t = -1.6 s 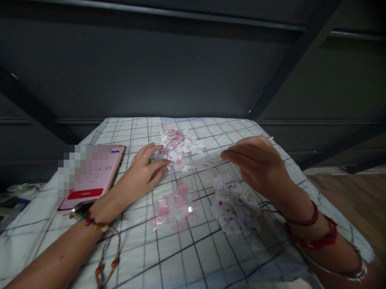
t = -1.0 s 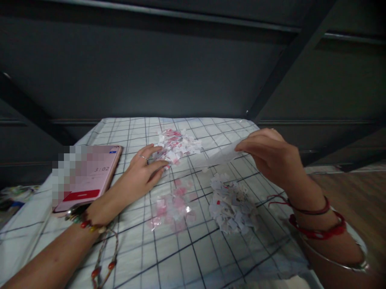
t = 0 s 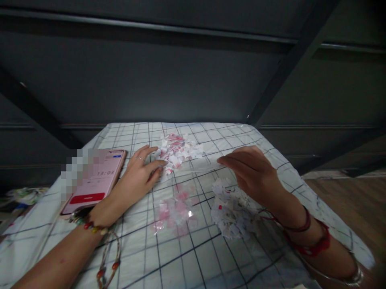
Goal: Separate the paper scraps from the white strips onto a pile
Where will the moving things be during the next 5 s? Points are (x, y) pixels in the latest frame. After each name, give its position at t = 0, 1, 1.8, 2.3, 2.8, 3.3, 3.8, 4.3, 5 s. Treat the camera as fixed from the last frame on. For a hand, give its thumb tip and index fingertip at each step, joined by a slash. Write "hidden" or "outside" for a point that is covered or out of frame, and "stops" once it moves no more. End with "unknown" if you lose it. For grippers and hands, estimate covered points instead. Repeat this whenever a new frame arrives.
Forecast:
white paper strip: (204, 166) (199, 164) (194, 166) (191, 167) (196, 166) (193, 177) (194, 172) (213, 163) (211, 155)
right hand: (234, 163)/(217, 165) (226, 159)/(210, 164) (222, 162)/(206, 168) (217, 163)/(204, 167) (224, 161)/(210, 167) (220, 169)/(208, 175) (223, 165)/(208, 171) (245, 156)/(228, 162) (241, 150)/(227, 154)

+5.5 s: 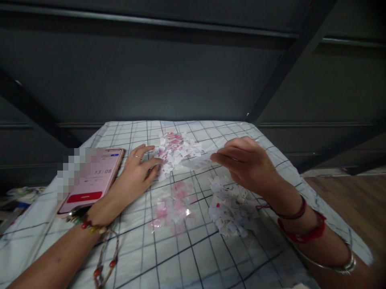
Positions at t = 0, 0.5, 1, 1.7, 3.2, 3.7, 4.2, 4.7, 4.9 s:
white paper strip: (198, 161) (205, 158) (208, 159) (227, 168) (204, 157) (202, 155) (209, 156) (218, 152) (224, 150)
right hand: (221, 156)/(211, 164) (234, 151)/(218, 157) (235, 149)/(221, 157) (253, 152)/(242, 161) (234, 153)/(217, 158) (231, 154)/(212, 156) (240, 150)/(220, 155) (254, 151)/(233, 154) (257, 148)/(236, 149)

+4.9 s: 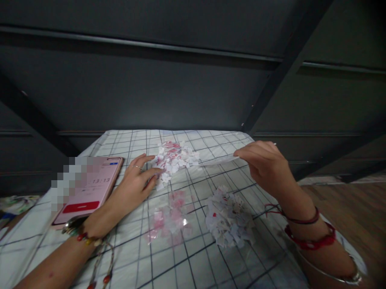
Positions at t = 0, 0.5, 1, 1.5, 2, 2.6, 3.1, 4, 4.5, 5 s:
white paper strip: (220, 161) (217, 160) (210, 163) (212, 163) (226, 174) (200, 166) (198, 168) (202, 163) stops
right hand: (250, 159)/(231, 160) (248, 156)/(231, 159) (241, 158)/(223, 162) (242, 158)/(225, 163) (251, 163)/(238, 172) (226, 163)/(212, 168) (224, 165)/(210, 171) (227, 162)/(212, 164) stops

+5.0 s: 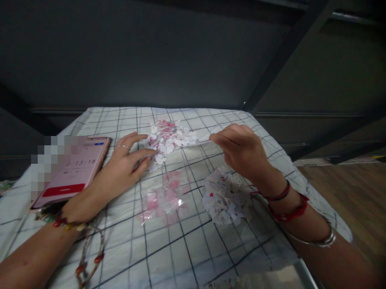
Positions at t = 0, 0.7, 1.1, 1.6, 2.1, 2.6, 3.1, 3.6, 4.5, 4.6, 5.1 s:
white paper strip: (197, 140) (197, 148) (195, 154) (209, 153) (219, 156) (223, 149) (195, 154) (209, 154) (209, 164) (203, 168) (215, 162)
right hand: (225, 141)/(209, 145) (223, 143)/(208, 147) (219, 145)/(207, 151) (245, 143)/(226, 152) (253, 142)/(239, 151) (252, 137)/(239, 144) (227, 149)/(208, 154) (246, 146)/(228, 152) (246, 153)/(229, 161) (242, 156)/(227, 163) (249, 152)/(232, 159)

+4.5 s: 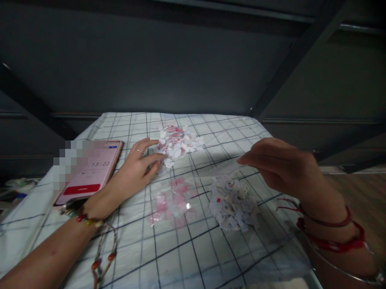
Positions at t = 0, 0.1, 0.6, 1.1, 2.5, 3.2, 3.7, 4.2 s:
white paper strip: (218, 169) (213, 173) (224, 167) (215, 172) (205, 157) (208, 153) (207, 157) (205, 158)
right hand: (255, 160)/(239, 167) (251, 162)/(236, 169) (258, 159)/(242, 165) (249, 162)/(233, 168) (236, 151)/(218, 155) (242, 148)/(226, 150) (239, 152)/(223, 156) (234, 152)/(217, 156)

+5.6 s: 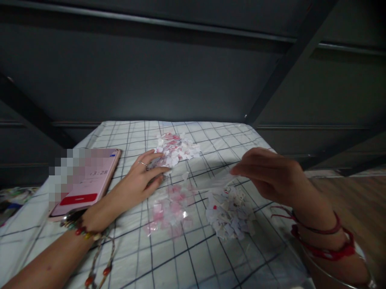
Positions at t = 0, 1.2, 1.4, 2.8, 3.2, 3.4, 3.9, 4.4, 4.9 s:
white paper strip: (213, 179) (230, 165) (215, 154) (193, 155) (194, 156) (196, 156) (200, 154) (202, 156) (197, 156)
right hand: (249, 168)/(231, 177) (259, 155)/(244, 160) (249, 151)/(231, 152) (208, 160)/(201, 160) (211, 157)/(205, 163) (217, 154)/(207, 160) (224, 152)/(210, 155) (231, 153)/(211, 155) (225, 154)/(208, 158)

